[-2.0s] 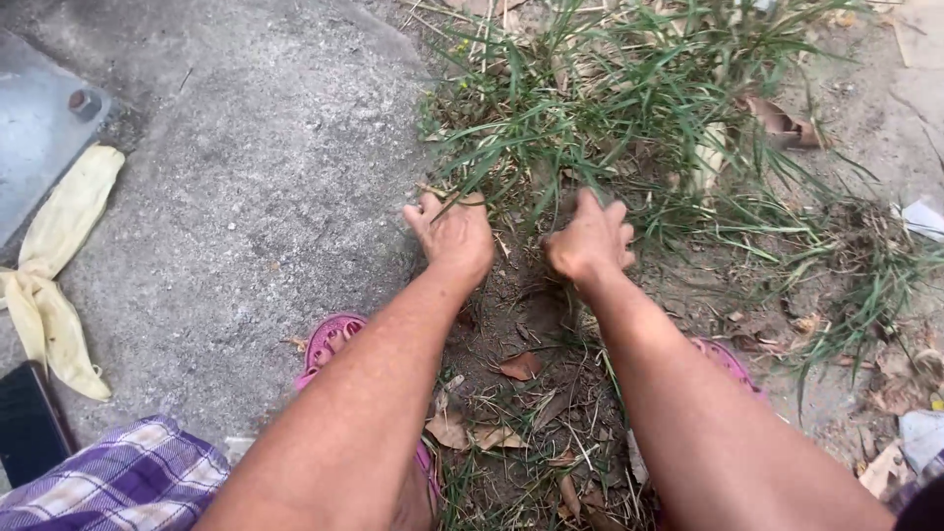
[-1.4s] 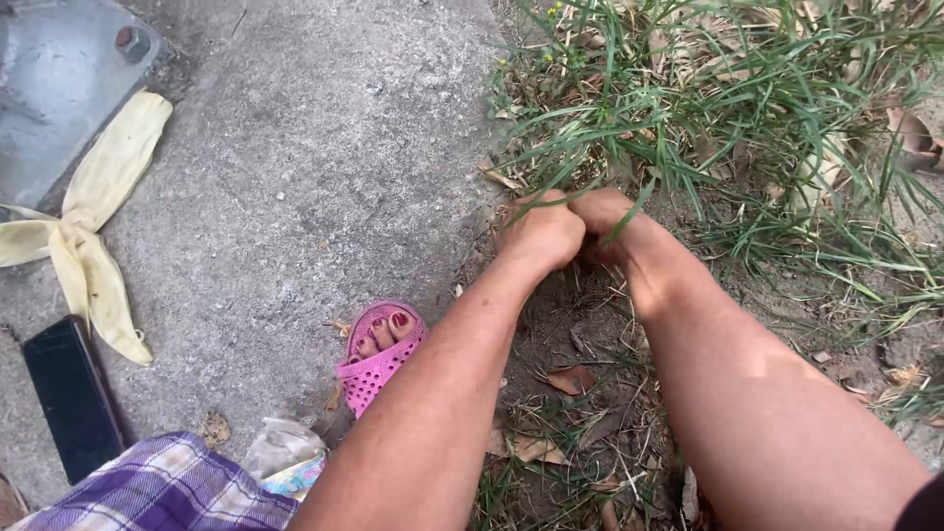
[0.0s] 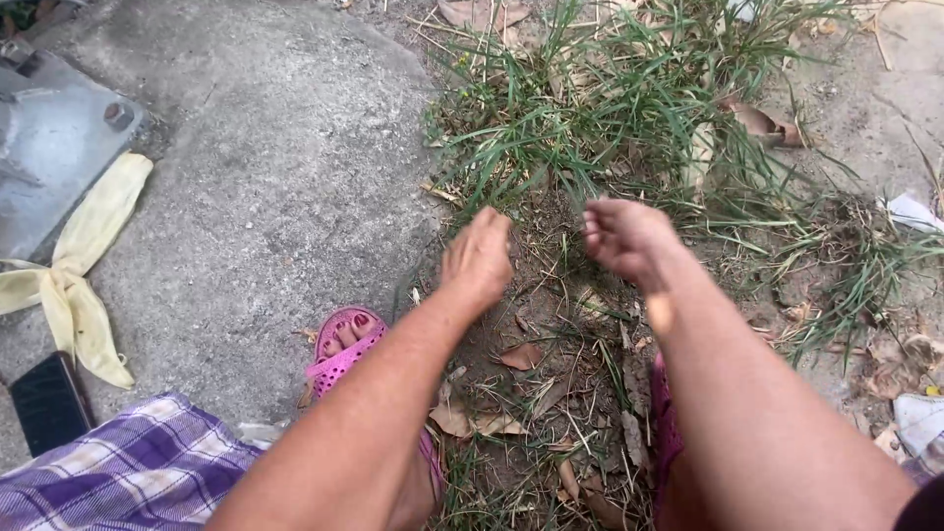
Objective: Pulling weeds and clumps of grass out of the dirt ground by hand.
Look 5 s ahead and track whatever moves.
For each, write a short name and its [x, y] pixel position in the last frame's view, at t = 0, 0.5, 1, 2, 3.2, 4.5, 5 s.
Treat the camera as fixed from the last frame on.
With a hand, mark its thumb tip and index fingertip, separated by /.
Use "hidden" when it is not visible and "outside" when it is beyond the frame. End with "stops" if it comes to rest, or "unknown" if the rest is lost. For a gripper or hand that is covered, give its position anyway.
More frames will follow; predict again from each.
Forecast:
small tuft of green grass: hidden [496, 204] [491, 205] [681, 190] hidden hidden hidden
tuft of thin grass blades: hidden hidden hidden hidden [486, 250] [469, 237] [486, 231]
left hand: [485, 249]/[499, 243] [473, 221]/[468, 225] [484, 229]/[473, 227] [562, 309]/[567, 294] [486, 281]/[489, 261] [441, 237]/[436, 238] [472, 243]/[469, 242]
right hand: [596, 200]/[587, 208] [493, 238]/[495, 234] [487, 218]/[487, 230] [701, 179]/[681, 188] [492, 257]/[502, 277] [476, 237]/[469, 250] [482, 235]/[487, 246]

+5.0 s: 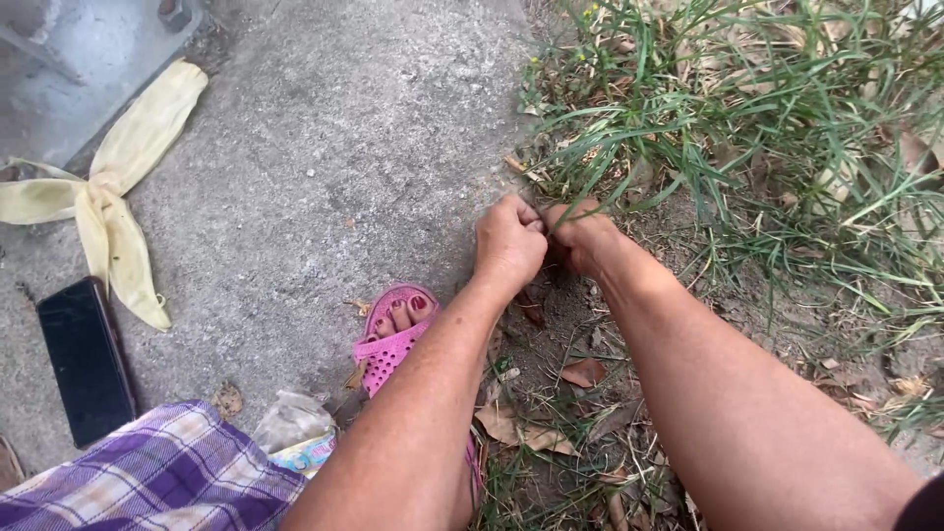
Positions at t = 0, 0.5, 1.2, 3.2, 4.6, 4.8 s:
tuft of thin grass blades: [549, 214] [805, 241] hidden hidden hidden hidden
left hand: [533, 226]/[530, 225] [595, 194]/[597, 199] [567, 201]/[549, 205] [710, 450]/[696, 451] outside outside/[592, 55]
right hand: [540, 216]/[544, 230] [843, 226]/[843, 236] [558, 198]/[558, 223] [619, 128]/[613, 143] outside [633, 32]/[631, 47]

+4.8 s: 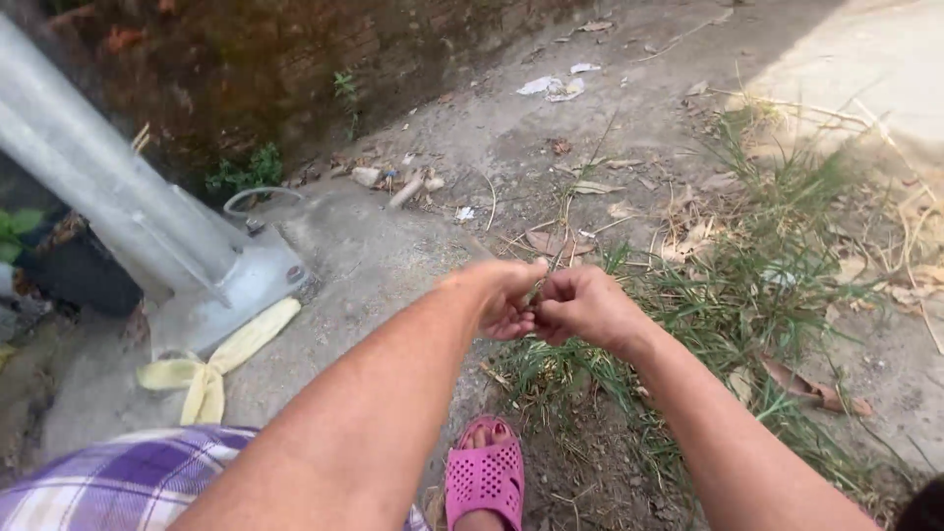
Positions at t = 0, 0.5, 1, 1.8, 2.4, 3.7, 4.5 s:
clump of long green grass: hidden hidden hidden hidden [594, 351] [594, 351] [589, 380]
left hand: [545, 253]/[532, 308] [517, 292]/[520, 332] [539, 279]/[539, 323] [582, 282]/[577, 324] [592, 334]/[585, 341] [545, 227]/[536, 223] [592, 377]/[570, 358]
right hand: [544, 303]/[544, 310] [508, 341]/[515, 337] [540, 319]/[539, 323] [574, 318]/[584, 323] [651, 328]/[650, 335] [628, 348]/[626, 346] [585, 400]/[585, 405]

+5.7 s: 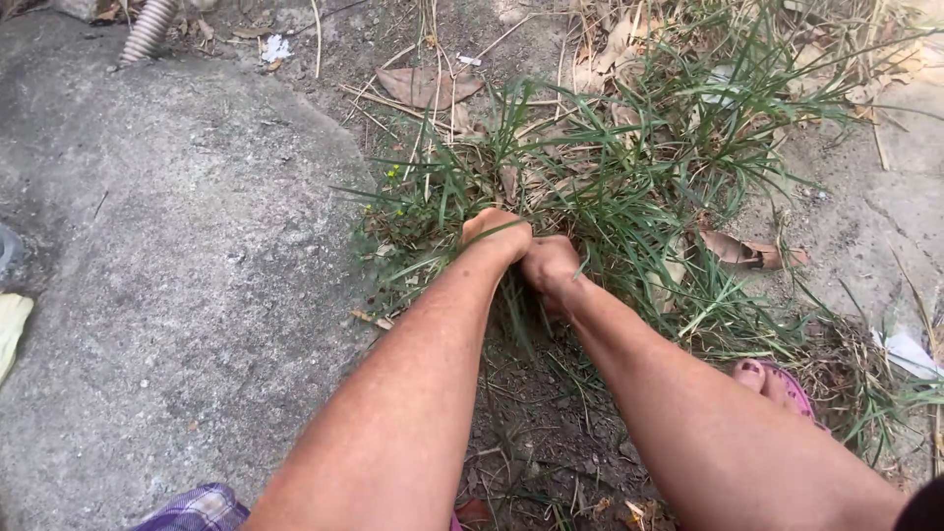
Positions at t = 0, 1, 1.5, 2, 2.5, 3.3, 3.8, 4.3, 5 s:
curled brown dry leaf: [749, 252] [749, 252] [749, 252] [723, 248] [807, 249] [791, 252] stops
clump of long green grass: [531, 243] [636, 236] hidden hidden hidden hidden hidden hidden hidden
small green weed tuft: hidden hidden hidden hidden hidden [607, 291] [608, 267] [796, 255] hidden
left hand: [524, 241]/[503, 236] [443, 241]/[454, 258] [492, 287]/[490, 276] [572, 335]/[561, 277] [617, 346]/[610, 339] [596, 269]/[584, 268] [592, 256]/[594, 266] [560, 292]/[565, 300] [520, 265]/[518, 262]
right hand: [519, 247]/[517, 258] [638, 239]/[652, 230] [617, 359]/[595, 317] [762, 233]/[771, 222] [704, 260]/[711, 255] [617, 287]/[605, 298] [608, 271]/[612, 283] [851, 217]/[853, 233] [560, 266]/[558, 250]

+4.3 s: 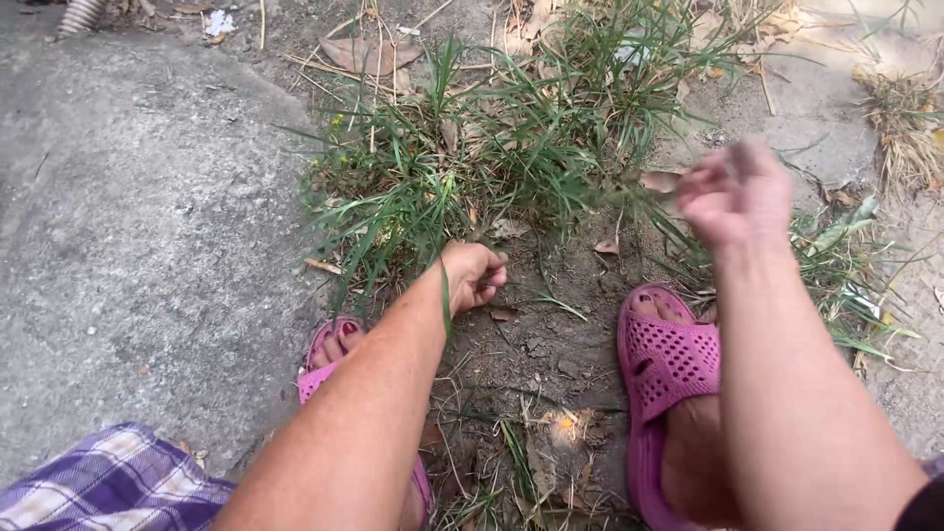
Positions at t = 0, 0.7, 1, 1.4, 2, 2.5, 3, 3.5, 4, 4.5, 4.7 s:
handful of green grass: hidden [489, 218] [488, 236] [494, 229] [500, 215] [695, 262] hidden hidden hidden hidden hidden
leafy grass clump with roots: hidden hidden hidden hidden hidden hidden hidden [446, 204] [470, 174] [473, 188] [478, 190]
left hand: [500, 259]/[505, 265] [460, 233]/[458, 232] [469, 237]/[478, 247] [491, 225]/[497, 231] [502, 222]/[502, 222] [383, 225]/[392, 231] [433, 199]/[444, 203] [446, 229]/[459, 238] [451, 157]/[458, 160] [451, 191]/[449, 195] [460, 192]/[456, 199]
right hand: [704, 156]/[705, 166] [492, 228]/[491, 218] [495, 231]/[514, 224] [486, 229]/[498, 234] [502, 221]/[499, 227] [727, 213]/[724, 214] [489, 173]/[485, 173] [469, 198]/[473, 183] [465, 197]/[474, 181] [479, 185]/[495, 179] [484, 195]/[492, 194]

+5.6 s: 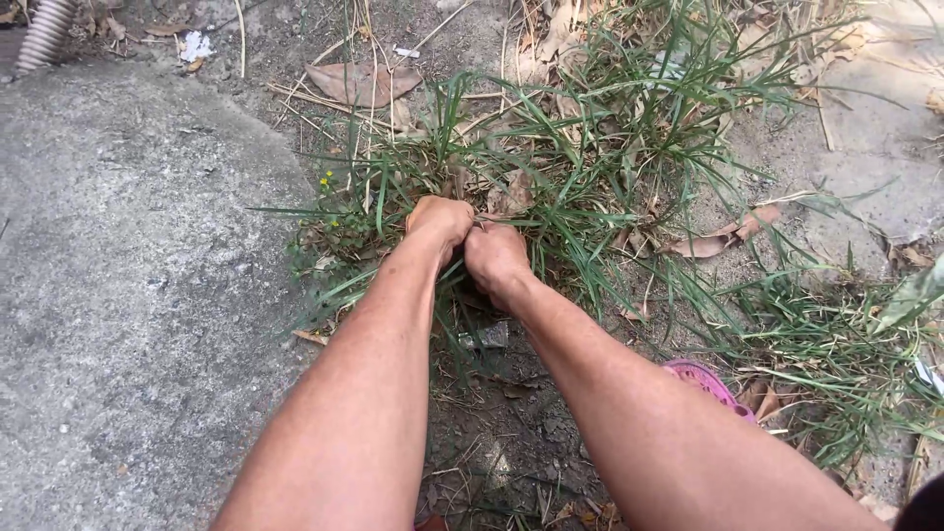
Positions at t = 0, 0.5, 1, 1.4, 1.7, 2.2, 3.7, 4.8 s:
leafy grass clump with roots: [472, 218] [462, 231] [447, 226] [451, 216] [430, 220] [418, 256] hidden hidden
left hand: [462, 216]/[450, 222] [450, 224]/[440, 231] [430, 217]/[434, 211] [438, 226]/[438, 228] [425, 224]/[431, 225] [429, 300]/[437, 315] [385, 248]/[376, 217] [452, 204]/[441, 212]
right hand: [471, 229]/[467, 236] [457, 238]/[451, 235] [457, 210]/[455, 220] [464, 191]/[463, 181] [472, 192]/[463, 185] [449, 239]/[445, 240] [427, 216]/[420, 233] [456, 213]/[452, 228]

